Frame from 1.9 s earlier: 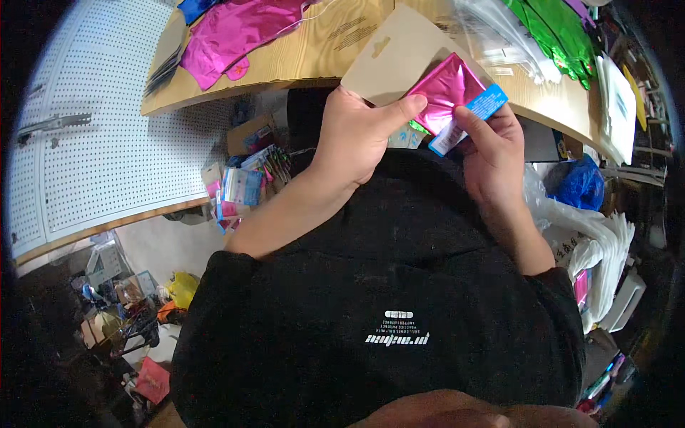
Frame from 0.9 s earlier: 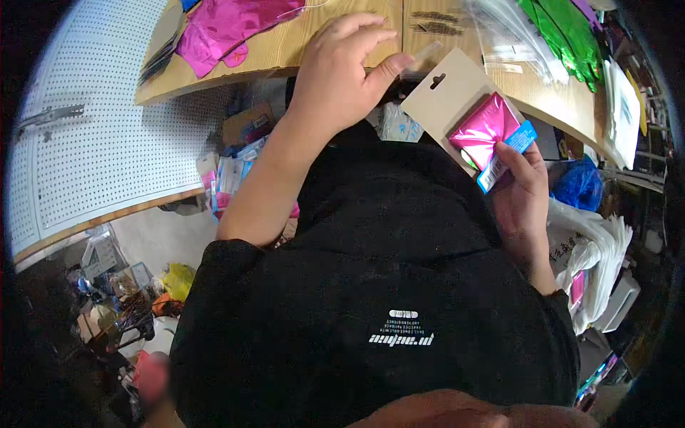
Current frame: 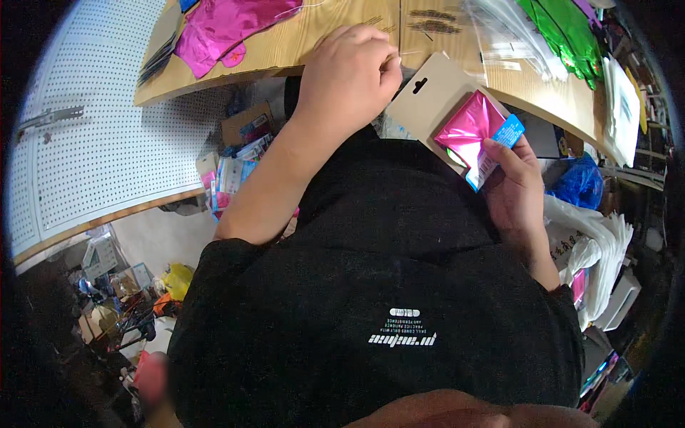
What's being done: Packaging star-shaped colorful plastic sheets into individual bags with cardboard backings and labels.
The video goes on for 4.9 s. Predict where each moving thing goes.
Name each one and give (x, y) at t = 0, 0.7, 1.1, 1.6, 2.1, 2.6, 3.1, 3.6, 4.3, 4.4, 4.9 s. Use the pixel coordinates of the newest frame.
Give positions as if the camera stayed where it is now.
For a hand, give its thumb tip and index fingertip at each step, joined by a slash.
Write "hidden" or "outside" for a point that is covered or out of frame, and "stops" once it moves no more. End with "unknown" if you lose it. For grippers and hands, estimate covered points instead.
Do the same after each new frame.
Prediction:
cardboard backing with blue label and folded foil sheets: (457, 121) (447, 108) (446, 102) (447, 93) (448, 86) (445, 82) (445, 77) (442, 66) (428, 54) (418, 49) (412, 48)
clear plastic bag: (400, 53) (398, 50) (401, 48) (403, 43) (408, 40) (409, 37) (414, 44) (419, 44) (418, 47) (411, 43) (408, 43)
left hand: (393, 62)/(389, 53) (392, 78)/(394, 65) (401, 84)/(401, 74) (408, 80)/(415, 64) (411, 89)/(416, 74) (418, 73)/(422, 65) (414, 83)/(419, 70) (418, 90)/(423, 72) (431, 90)/(395, 50) (434, 92)/(394, 45) (414, 83)/(341, 33)
right hand: (490, 141)/(489, 118) (479, 129)/(483, 111) (475, 123)/(481, 105) (473, 118)/(478, 102) (469, 114)/(479, 95) (461, 112)/(471, 92) (463, 105)/(473, 85) (465, 93)/(473, 78) (468, 78)/(473, 67) (458, 76)/(466, 65) (451, 77)/(456, 63)

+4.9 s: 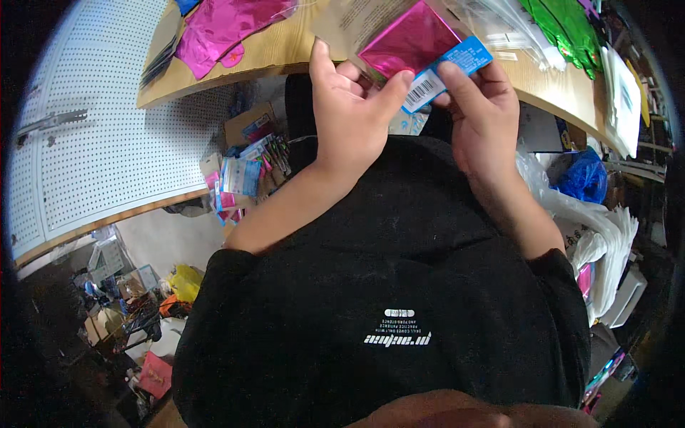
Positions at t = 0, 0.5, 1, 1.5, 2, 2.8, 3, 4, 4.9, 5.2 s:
cardboard backing with blue label and folded foil sheets: (405, 41) (430, 33) (419, 30) (452, 48) (452, 55) (414, 30) (422, 31) (424, 27) (411, 33) (404, 51)
clear plastic bag: (400, 35) (436, 26) (422, 28) (450, 32) (434, 30) (408, 28) (414, 27) (420, 27) (409, 31) (401, 49)
left hand: (408, 75)/(335, 29) (411, 51)/(416, 30) (422, 48)/(422, 41) (432, 47)/(429, 41) (432, 24)/(429, 20) (407, 62)/(405, 56) (416, 69)/(415, 59) (420, 81)/(424, 72) (413, 78)/(398, 52) (345, 44)/(338, 27)
right hand: (445, 67)/(450, 54) (441, 76)/(446, 74) (445, 72)/(458, 69) (452, 71)/(462, 68) (450, 76)/(453, 64) (437, 79)/(451, 47) (446, 80)/(451, 58) (439, 80)/(450, 57) (444, 79)/(446, 75) (452, 93)/(453, 88)

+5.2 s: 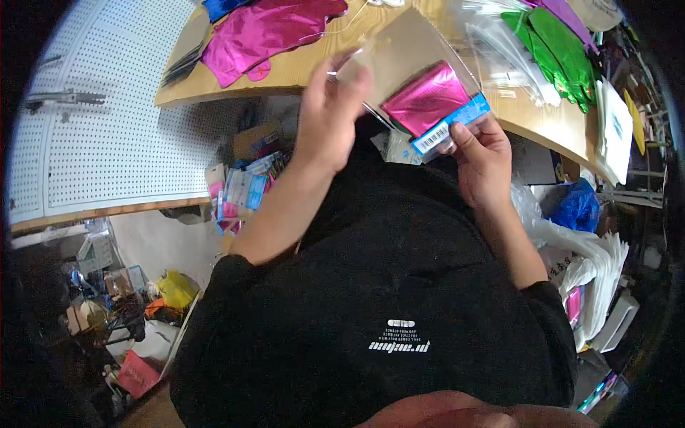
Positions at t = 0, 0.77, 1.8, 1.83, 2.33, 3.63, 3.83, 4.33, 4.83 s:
cardboard backing with blue label and folded foil sheets: (417, 86) (412, 117) (411, 122) (411, 121) (412, 116) stops
clear plastic bag: (415, 83) (412, 117) (411, 122) (411, 121) (412, 116) stops
left hand: (368, 75)/(362, 58) (378, 84)/(374, 82) (378, 87)/(374, 89) (377, 88)/(374, 88) (369, 87)/(374, 90) (367, 90)/(366, 90) (367, 90)/(366, 90) (365, 90)/(371, 90) (367, 91)/(371, 94)
right hand: (456, 126)/(457, 122) (454, 144)/(460, 151) (454, 147)/(459, 154) (454, 147)/(459, 154) (455, 144)/(460, 152) (452, 147)/(455, 147) (450, 148)/(458, 151) stops

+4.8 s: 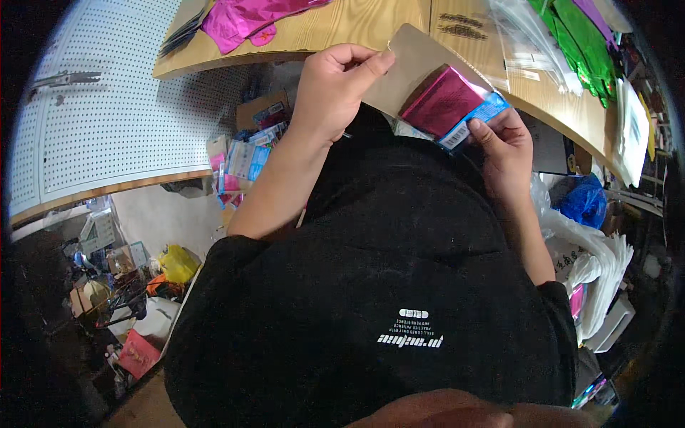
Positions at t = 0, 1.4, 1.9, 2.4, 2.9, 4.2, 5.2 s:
cardboard backing with blue label and folded foil sheets: (433, 88) (413, 26) (419, 18) (421, 17) (420, 17) (431, 28) (458, 111)
clear plastic bag: (433, 88) (416, 31) (424, 23) (426, 23) (424, 23) (433, 32) (458, 111)
left hand: (383, 57)/(388, 60) outside (439, 57)/(437, 23) (432, 45)/(430, 34) (431, 43)/(429, 34) (448, 45)/(450, 13) (455, 53)/(469, 36)
right hand: (470, 121)/(481, 129) (519, 5)/outside outside (519, 86)/(527, 87) (481, 83)/(487, 83) (477, 39)/(485, 23) (478, 76)/(472, 52)

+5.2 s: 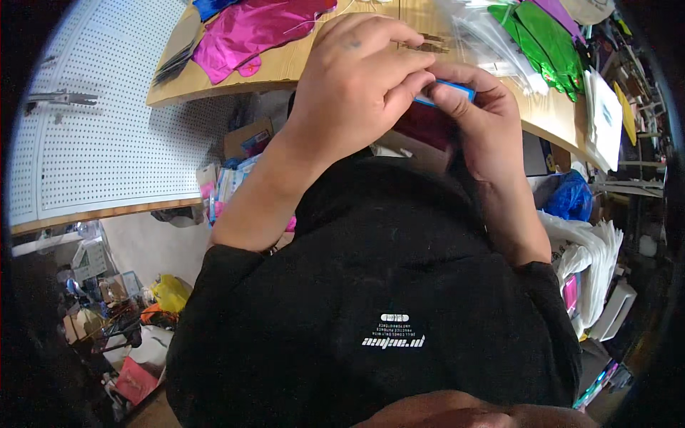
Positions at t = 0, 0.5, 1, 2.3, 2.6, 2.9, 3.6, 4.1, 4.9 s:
cardboard backing with blue label and folded foil sheets: (424, 124) (421, 134) (415, 131) (416, 145) (416, 144) (484, 157) (578, 288) hidden hidden
clear plastic bag: (424, 124) (421, 134) (415, 131) (416, 145) (416, 144) (484, 157) (578, 288) hidden hidden
pink star-shaped foil sheet: (252, 30) (252, 30) (252, 30) (252, 30) (252, 30) (252, 30) (252, 30) (249, 19) (265, 15)
left hand: (416, 72)/(426, 56) (422, 79)/(422, 76) (352, 14)/(342, 15) (400, 124)/(408, 112) (404, 109)/(404, 72) (395, 126)/(400, 103) (291, 106)/(288, 99) (266, 44)/(270, 26) (263, 18)/(261, 16)
right hand: (438, 90)/(432, 70) (426, 112)/(421, 87) (430, 108)/(427, 85) (458, 118)/(451, 104) (447, 120)/(444, 108) (529, 134)/(531, 125) (594, 286)/(597, 276) (602, 229)/(608, 231) (311, 36)/(307, 13)

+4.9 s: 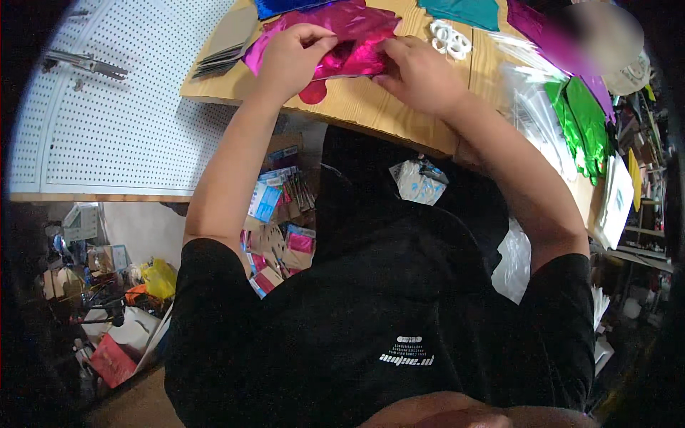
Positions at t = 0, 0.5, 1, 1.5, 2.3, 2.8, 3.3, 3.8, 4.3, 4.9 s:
pink star-shaped foil sheet: (337, 41) (337, 36) (317, 37) (221, 0) (424, 79) (415, 51) (406, 46) stops
blue star-shaped foil sheet: (291, 5) (291, 5) (291, 5) (291, 5) (291, 5) (291, 5) outside outside outside outside
left hand: (334, 42)/(330, 37) (336, 44)/(333, 40) outside outside (392, 56)/(389, 31) (307, 7)/outside outside outside outside (347, 36)/(354, 22)
right hand: (380, 78)/(381, 51) (366, 87)/(363, 63) (367, 82)/(373, 49) (366, 84)/(372, 51) (475, 147)/(471, 127) (451, 159)/(454, 98) (369, 24)/(372, 4) (315, 25)/outside (315, 24)/outside outside

